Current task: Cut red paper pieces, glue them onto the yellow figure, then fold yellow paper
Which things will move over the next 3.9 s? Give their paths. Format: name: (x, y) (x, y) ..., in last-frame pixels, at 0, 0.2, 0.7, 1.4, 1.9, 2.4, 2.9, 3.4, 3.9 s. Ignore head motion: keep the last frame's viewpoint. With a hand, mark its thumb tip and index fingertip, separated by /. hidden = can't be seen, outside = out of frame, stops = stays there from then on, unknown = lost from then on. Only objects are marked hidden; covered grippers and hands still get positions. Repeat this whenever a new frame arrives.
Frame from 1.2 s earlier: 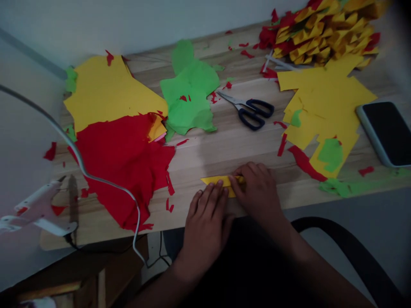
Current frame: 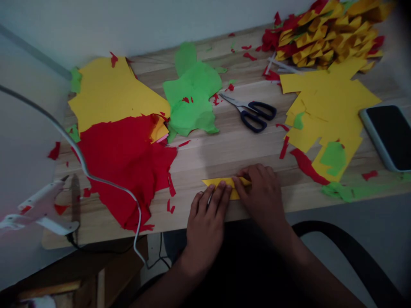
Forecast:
folded yellow paper: (231, 187) (233, 183) (231, 187) (230, 188) (229, 188) (230, 186) (231, 187) (236, 188) (233, 196)
left hand: (217, 210)/(228, 187) (222, 210)/(227, 190) (213, 216)/(222, 190) (210, 215)/(222, 188) (211, 214)/(222, 186) (211, 213)/(222, 187) (205, 217)/(215, 189) (208, 212)/(223, 187) (217, 220)/(220, 197)
right hand: (237, 177)/(241, 178) (230, 199)/(226, 187) (236, 206)/(234, 184) (236, 181)/(238, 180) (237, 179)/(239, 183) (231, 188)/(229, 176) unknown

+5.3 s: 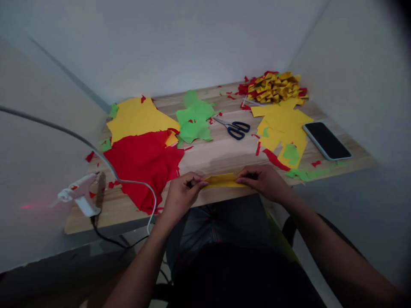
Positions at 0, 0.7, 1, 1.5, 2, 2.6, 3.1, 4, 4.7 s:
folded yellow paper: (223, 181) (226, 173) (220, 159) (221, 147) (214, 131) (216, 136) (214, 136) (220, 131) (220, 133)
left hand: (207, 180)/(205, 182) (212, 171)/(217, 169) (208, 165)/(206, 153) (220, 143)/(217, 145) (206, 114)/(207, 121) (211, 118)/(210, 126) (213, 120)/(211, 128) (215, 120)/(212, 129) (218, 122)/(219, 129)
right hand: (236, 175)/(238, 179) (222, 184)/(217, 164) (229, 162)/(227, 167) (227, 145)/(225, 135) (220, 129)/(211, 123) (218, 138)/(214, 138) (217, 146)/(218, 149) (225, 128)/(221, 134) (216, 135)/(218, 124)

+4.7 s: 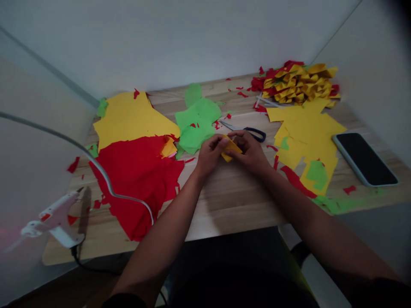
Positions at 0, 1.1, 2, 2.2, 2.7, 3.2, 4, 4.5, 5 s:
folded yellow paper: (230, 150) (230, 152) (228, 152) (229, 152) (228, 152) (229, 154) (227, 147) (221, 144) (224, 143)
left hand: (228, 137)/(229, 144) (229, 137)/(226, 139) (227, 138)/(227, 138) (228, 138)/(225, 139) (227, 137)/(226, 139) (230, 140)/(228, 145) (220, 132)/(219, 139) (213, 130)/(212, 138) (222, 133)/(220, 144)
right hand: (225, 152)/(228, 136) (227, 143)/(232, 149) (226, 146)/(232, 150) (227, 146)/(232, 150) (227, 145)/(233, 151) (227, 147)/(233, 153) (220, 150)/(226, 164) (219, 150)/(227, 162) (222, 151)/(233, 166)

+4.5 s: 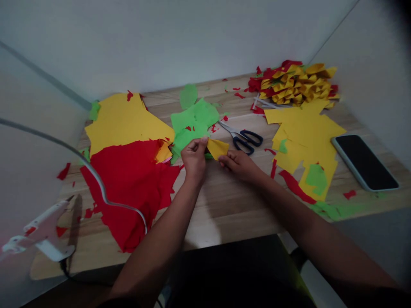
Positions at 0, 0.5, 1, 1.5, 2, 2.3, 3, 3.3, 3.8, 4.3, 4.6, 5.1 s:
folded yellow paper: (218, 150) (221, 149) (223, 156) (221, 153) (228, 147) (233, 142) (228, 147) (223, 142) (223, 142) (227, 151) (228, 150) (220, 141)
left hand: (209, 135)/(208, 143) (219, 138)/(217, 149) (224, 143)/(220, 154) (222, 140)/(219, 154) (235, 151)/(228, 162) (230, 149)/(229, 165) (234, 150)/(229, 168) (227, 145)/(222, 165) (230, 148)/(225, 166) (228, 147)/(224, 166) (228, 147)/(225, 164) (227, 143)/(219, 145)
right hand: (216, 156)/(224, 168) (219, 157)/(230, 172) (226, 148)/(236, 163) (224, 148)/(234, 166) (235, 140)/(241, 159) (243, 136)/(243, 157) (236, 141)/(240, 161) (224, 151)/(232, 160) (226, 148)/(231, 161) (232, 144)/(235, 160) (234, 141)/(238, 157) (226, 146)/(232, 151)

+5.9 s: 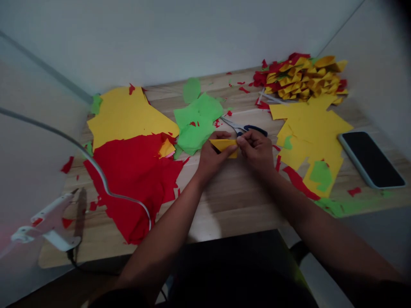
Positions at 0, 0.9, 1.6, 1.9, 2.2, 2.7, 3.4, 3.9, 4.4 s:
folded yellow paper: (226, 146) (230, 153) (223, 148) (228, 152) (233, 157) (232, 151) (223, 144) (223, 138) (226, 144)
left hand: (239, 147)/(230, 139) (231, 142)/(229, 145) (225, 136)/(220, 141) (230, 141)/(225, 145) (236, 147)/(232, 150) (234, 145)/(232, 139) (224, 136)/(213, 131) (225, 135)/(224, 142) (239, 145)/(233, 156)
right hand: (238, 137)/(242, 147) (227, 142)/(233, 147) (227, 145)/(235, 155) (233, 145)/(236, 154) (233, 140)/(241, 151) (234, 140)/(238, 146) (232, 141)/(236, 150) (232, 141)/(237, 146) (235, 140)/(239, 158)

